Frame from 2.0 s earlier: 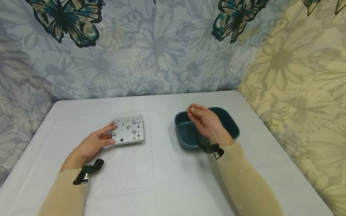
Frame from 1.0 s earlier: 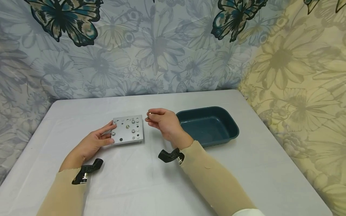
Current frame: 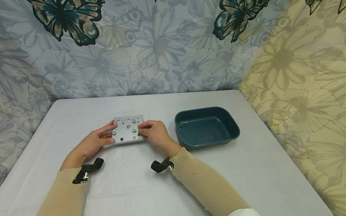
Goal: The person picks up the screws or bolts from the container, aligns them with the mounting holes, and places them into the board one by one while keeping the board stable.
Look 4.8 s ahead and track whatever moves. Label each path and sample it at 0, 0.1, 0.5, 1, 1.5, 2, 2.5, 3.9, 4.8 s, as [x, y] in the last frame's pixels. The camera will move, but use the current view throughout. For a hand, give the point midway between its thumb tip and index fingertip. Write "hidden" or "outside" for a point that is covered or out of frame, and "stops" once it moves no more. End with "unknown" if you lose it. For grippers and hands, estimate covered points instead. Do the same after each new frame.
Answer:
right hand: [142, 130] [142, 130] [142, 131] [142, 132] [143, 132] [182, 101] [190, 115] [185, 134] [187, 131]

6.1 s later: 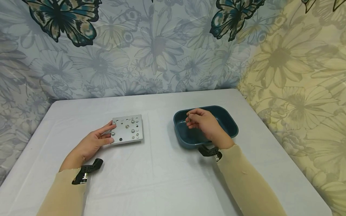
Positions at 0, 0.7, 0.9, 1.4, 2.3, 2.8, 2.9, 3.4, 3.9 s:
small silver screw: [188, 120] [178, 111] [166, 109] [142, 116] [137, 122] stops
right hand: [192, 115] [182, 105] [171, 103] [146, 113] [141, 120] [141, 121] [142, 120] [184, 96] [194, 117]

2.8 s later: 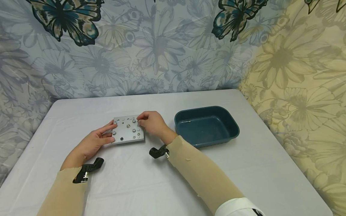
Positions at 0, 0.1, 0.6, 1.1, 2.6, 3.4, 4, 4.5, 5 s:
small silver screw: [187, 122] [187, 122] [187, 122] [187, 122] hidden hidden [190, 119] [193, 110] [163, 102]
right hand: [142, 121] [143, 119] [185, 96] [195, 117] [188, 129] [190, 128] [194, 116] [197, 106] [167, 98]

